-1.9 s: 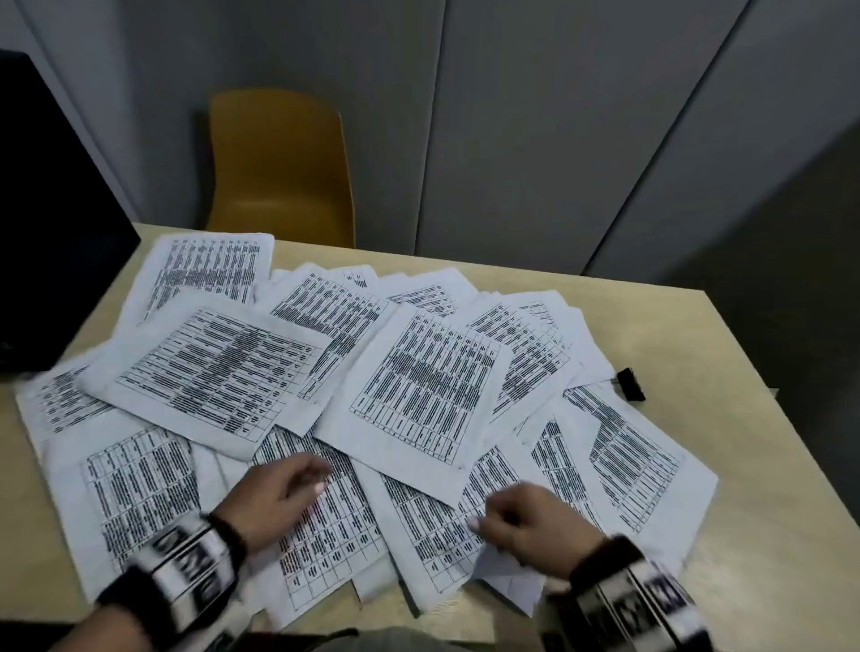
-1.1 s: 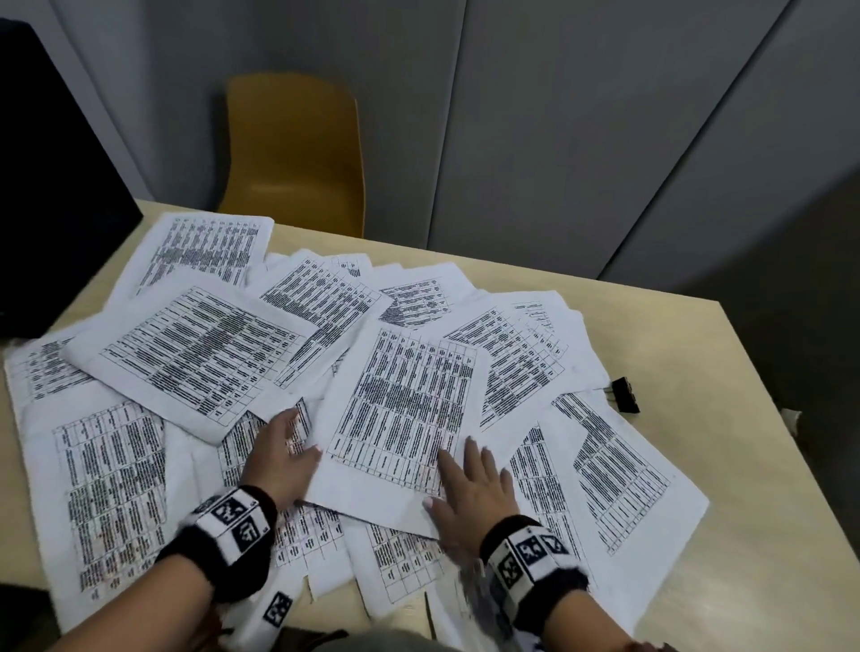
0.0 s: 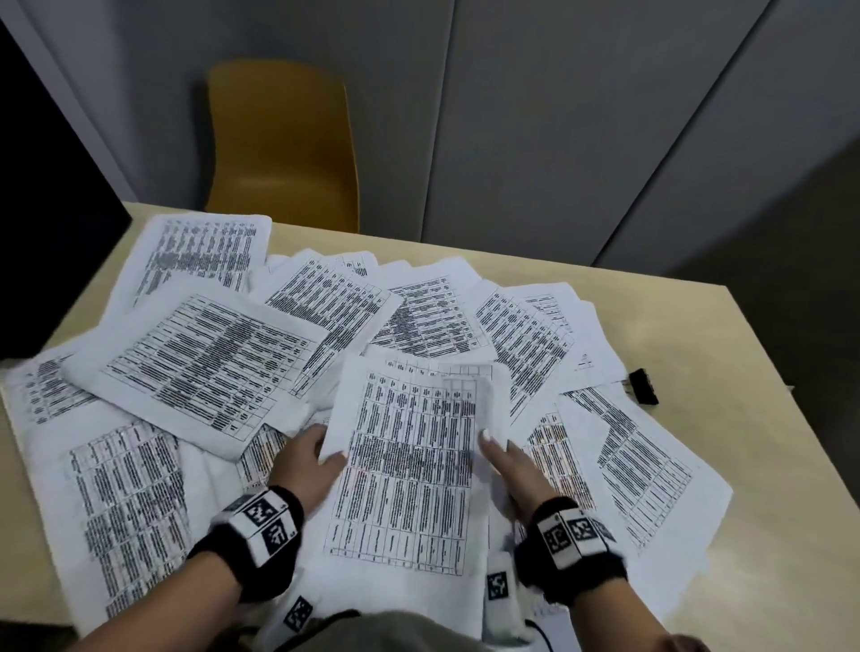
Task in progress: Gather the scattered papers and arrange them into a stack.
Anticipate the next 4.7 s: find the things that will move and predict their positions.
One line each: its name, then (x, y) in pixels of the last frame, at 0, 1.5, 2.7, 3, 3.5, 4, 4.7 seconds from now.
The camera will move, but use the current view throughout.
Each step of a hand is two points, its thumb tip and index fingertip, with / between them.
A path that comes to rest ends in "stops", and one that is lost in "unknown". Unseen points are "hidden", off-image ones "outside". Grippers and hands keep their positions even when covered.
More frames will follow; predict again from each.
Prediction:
stack of printed papers: (407, 473) (437, 466) (371, 495) (357, 496) (354, 499) (353, 496) (360, 498)
printed paper sheet: (204, 363) (334, 424) (369, 496) (353, 497) (354, 499) (353, 496) (360, 498)
printed paper sheet: (517, 345) (517, 345) (517, 345) (517, 345) (518, 370) (513, 405) (517, 381)
left hand: (345, 453)/(348, 442) (253, 393)/(235, 401) (327, 464)/(308, 445) (304, 461)/(280, 448) (302, 464)/(277, 452) (306, 464)/(277, 451) (320, 457)/(279, 454)
right hand: (471, 444)/(485, 443) (489, 469)/(491, 460) (441, 496)/(435, 484) (531, 413)/(567, 417) (529, 432)/(562, 409) (537, 459)/(564, 450) (510, 459)/(516, 453)

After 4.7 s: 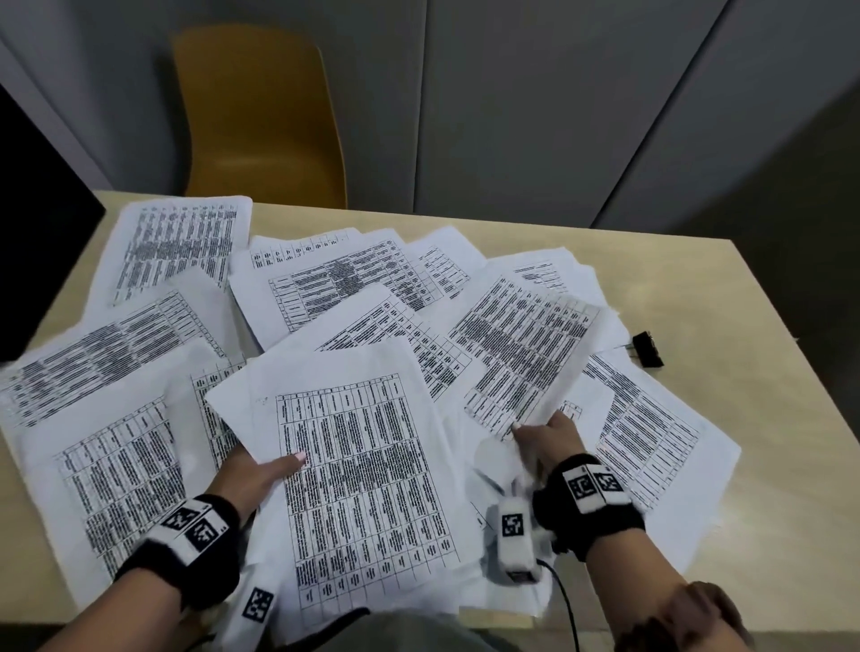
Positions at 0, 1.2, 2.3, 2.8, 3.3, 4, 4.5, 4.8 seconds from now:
stack of printed papers: (363, 481) (403, 483) (418, 482) (423, 475) (414, 472) (439, 439) (412, 435) (415, 439)
printed paper sheet: (363, 481) (403, 483) (418, 485) hidden hidden hidden hidden hidden
printed paper sheet: (343, 282) (343, 282) (289, 261) (360, 452) (403, 474) (421, 439) (390, 437) (394, 442)
bunch of printed sheets: hidden hidden hidden (303, 286) (303, 286) (275, 342) (234, 352) (237, 354)
printed paper sheet: (118, 484) (118, 484) (118, 484) (118, 484) (118, 484) (118, 484) (60, 473) (91, 455)
left hand: (318, 443)/(278, 441) (350, 418)/(341, 407) (202, 352)/(204, 326) (264, 357)/(279, 362) (326, 350)/(324, 326) (247, 430)/(224, 395) (174, 457)/(74, 460) (166, 444)/(76, 448)
right hand: (514, 432)/(520, 425) (470, 446)/(512, 421) (485, 448)/(501, 441) (493, 452)/(503, 448) (477, 470)/(493, 456) (502, 459)/(502, 458) (474, 446)/(483, 445) (472, 447)/(494, 457)

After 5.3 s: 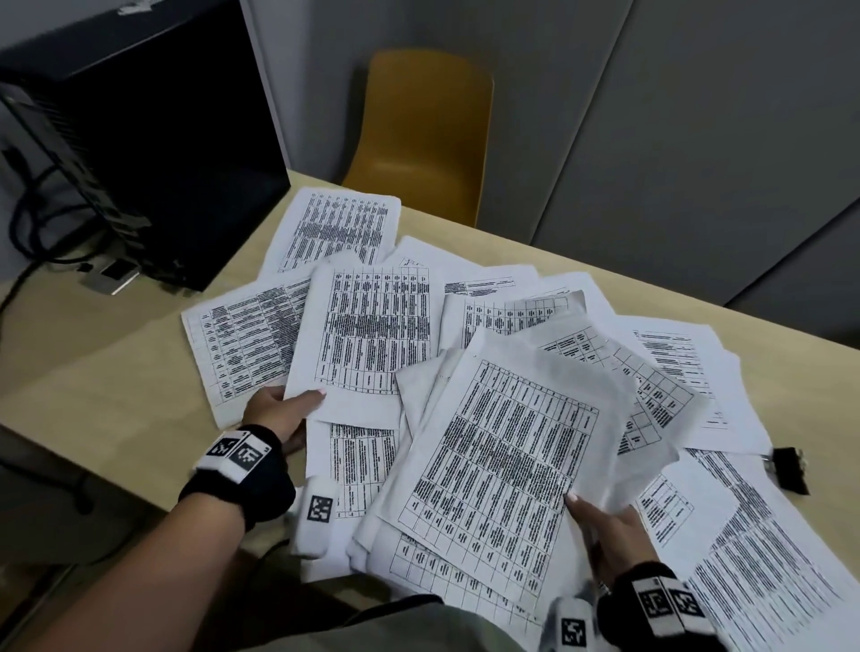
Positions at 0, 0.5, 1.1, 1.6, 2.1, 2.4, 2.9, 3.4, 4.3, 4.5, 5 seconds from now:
stack of printed papers: (497, 470) (496, 468) (496, 470) (493, 470) (490, 471) (487, 497) (484, 456) (511, 448) (501, 412) stops
printed paper sheet: (497, 470) (496, 468) (496, 470) (493, 470) (490, 471) (485, 523) hidden hidden hidden hidden hidden
bunch of printed sheets: (370, 336) (374, 334) (391, 324) (384, 323) (337, 209) (439, 261) (498, 369) (523, 378) (521, 339) (516, 333) (518, 341)
printed paper sheet: (253, 339) (253, 339) (253, 339) (253, 339) (253, 339) (253, 339) (253, 339) (292, 323) (331, 334) (333, 334) (334, 362)
printed paper sheet: (336, 233) (336, 233) (336, 233) (336, 233) (336, 233) (336, 233) (336, 233) (336, 233) (332, 231) (355, 237) (368, 260)
left hand: (324, 396)/(317, 400) (338, 387)/(315, 383) (355, 393)/(350, 388) (342, 410)/(336, 401) (260, 260)/(239, 244) (370, 325)/(371, 314) (422, 433)/(405, 417) (315, 365)/(298, 334) (306, 305)/(278, 283) (330, 322)/(311, 295) (345, 336)/(301, 296)
right hand: (550, 503)/(568, 508) (558, 503)/(570, 496) (559, 502)/(568, 496) (558, 498)/(573, 502) (561, 499)/(570, 495) (558, 501)/(568, 497) (572, 461)/(566, 467) (557, 499)/(567, 488) (549, 451)/(557, 454) (535, 443)/(559, 450) (546, 451)/(560, 451)

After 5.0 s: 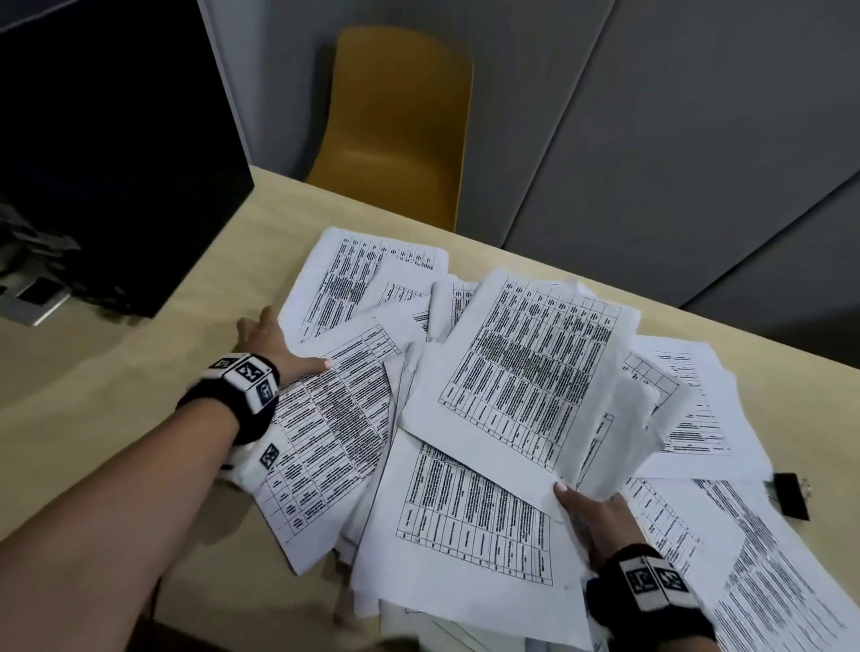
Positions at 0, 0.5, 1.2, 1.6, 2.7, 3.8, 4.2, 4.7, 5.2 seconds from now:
stack of printed papers: (500, 444) (498, 446) (487, 450) (486, 448) (487, 474) (460, 481) (463, 476) (465, 486) (411, 464)
bunch of printed sheets: (524, 372) (519, 375) (505, 379) (504, 381) hidden hidden hidden hidden hidden
printed paper sheet: (329, 430) (341, 452) (319, 479) (310, 415) (407, 553) (541, 606) (524, 603) outside (470, 540)
printed paper sheet: (356, 286) (358, 285) (344, 238) (384, 102) (433, 286) (455, 346) (463, 323) (478, 299) (380, 301)
left hand: (329, 368)/(275, 320) (312, 381)/(307, 371) (265, 361)/(265, 355) (235, 274)/(241, 284) (335, 406)/(336, 391) (407, 469)/(382, 412) (389, 450)/(333, 382) (410, 479)/(389, 427) (351, 455)/(346, 442)
right hand: (553, 488)/(564, 483) (552, 487)/(564, 479) (546, 489)/(560, 484) (543, 496)/(556, 484) (562, 482)/(543, 486) (568, 476)/(540, 465) (535, 525)/(544, 503) (547, 543)/(544, 504) (640, 482)/(640, 480)

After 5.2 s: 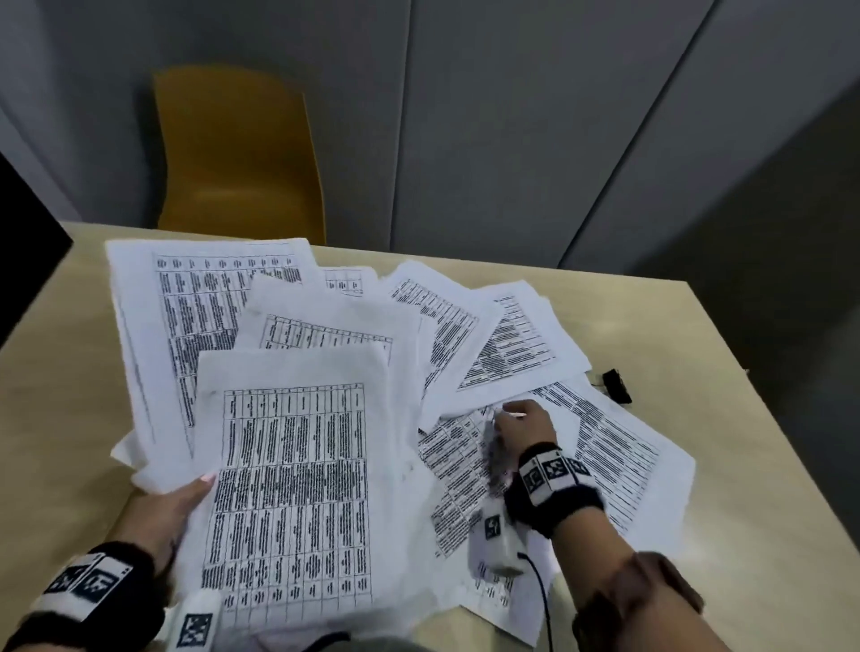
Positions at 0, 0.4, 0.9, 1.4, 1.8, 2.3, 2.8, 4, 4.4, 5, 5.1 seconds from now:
stack of printed papers: (289, 464) (277, 471) (274, 469) (269, 473) (269, 479) (266, 483) (294, 485) (295, 488) (300, 482) (302, 481) (310, 479)
printed paper sheet: (292, 491) (281, 497) (275, 495) (273, 499) (271, 502) (270, 505) (294, 508) (299, 512) (301, 509) (291, 542) (286, 556)
printed paper sheet: (202, 316) (176, 329) (160, 331) (145, 337) (147, 341) (158, 345) (200, 338) (228, 338) (224, 341) (218, 341) (214, 341)
bunch of printed sheets: (484, 484) (484, 484) hidden hidden hidden hidden (498, 441) (456, 412) (502, 321) (303, 384) (274, 415)
left hand: (217, 472)/(216, 464) (197, 490)/(200, 477) (194, 488)/(196, 474) (184, 501)/(187, 485) (182, 502)/(186, 487) (182, 503)/(189, 493) (208, 499)/(215, 488) (219, 496)/(219, 499) stops
right hand: (495, 413)/(497, 412) (483, 383)/(520, 389) (489, 417)/(494, 394) (398, 366)/(456, 360) (412, 398)/(496, 351) (478, 426)/(491, 408) (534, 436)/(583, 436) (540, 426)/(539, 432) (604, 360)/(597, 360) (486, 372)/(482, 372) (458, 382)/(452, 381)

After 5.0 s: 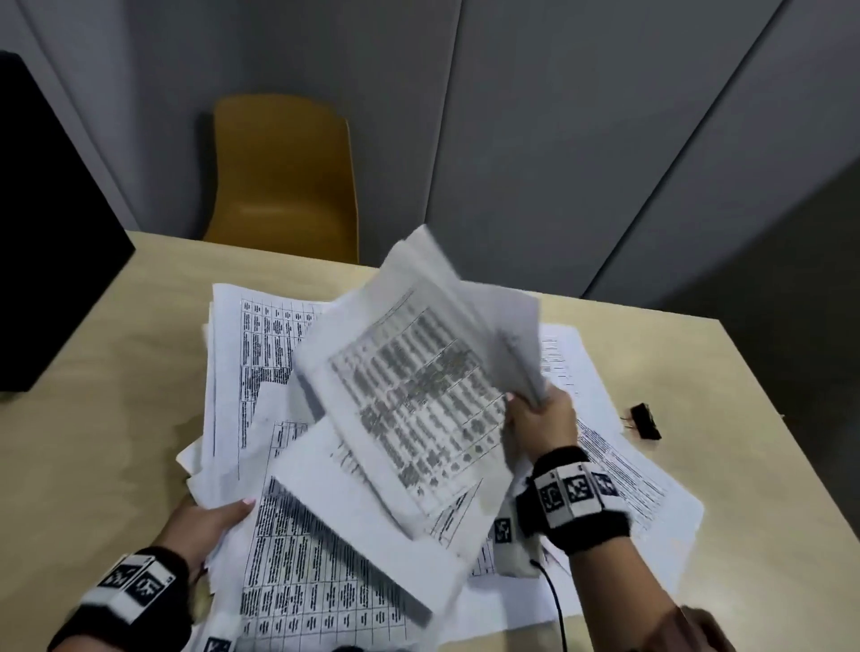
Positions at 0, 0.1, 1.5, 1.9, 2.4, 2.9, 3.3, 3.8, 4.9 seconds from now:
stack of printed papers: (329, 491) (337, 490) (300, 461) (305, 454) (291, 447) (285, 443) (289, 447) (293, 451) (301, 451)
bunch of printed sheets: (417, 390) (397, 414) (295, 434) (298, 437) (286, 427) (278, 424) (281, 428) (288, 433) (294, 434)
printed paper sheet: (625, 491) (625, 491) (564, 469) (517, 481) (499, 487) (523, 449) (486, 461) (486, 488) (495, 517)
printed paper sheet: (558, 370) (558, 370) (558, 370) (558, 370) (558, 370) (558, 370) (558, 370) (548, 372) (506, 398)
left hand: (253, 501)/(245, 493) (254, 504)/(250, 496) (244, 494)/(238, 482) (245, 493)/(239, 483) (236, 489)/(240, 486) stops
right hand: (518, 396)/(513, 396) (489, 404)/(483, 403) (556, 463)/(598, 439) (525, 475)/(570, 454) (526, 482)/(567, 481) (582, 461)/(588, 473) (538, 468)/(547, 474) (537, 417)/(554, 409) (514, 483)/(550, 411)

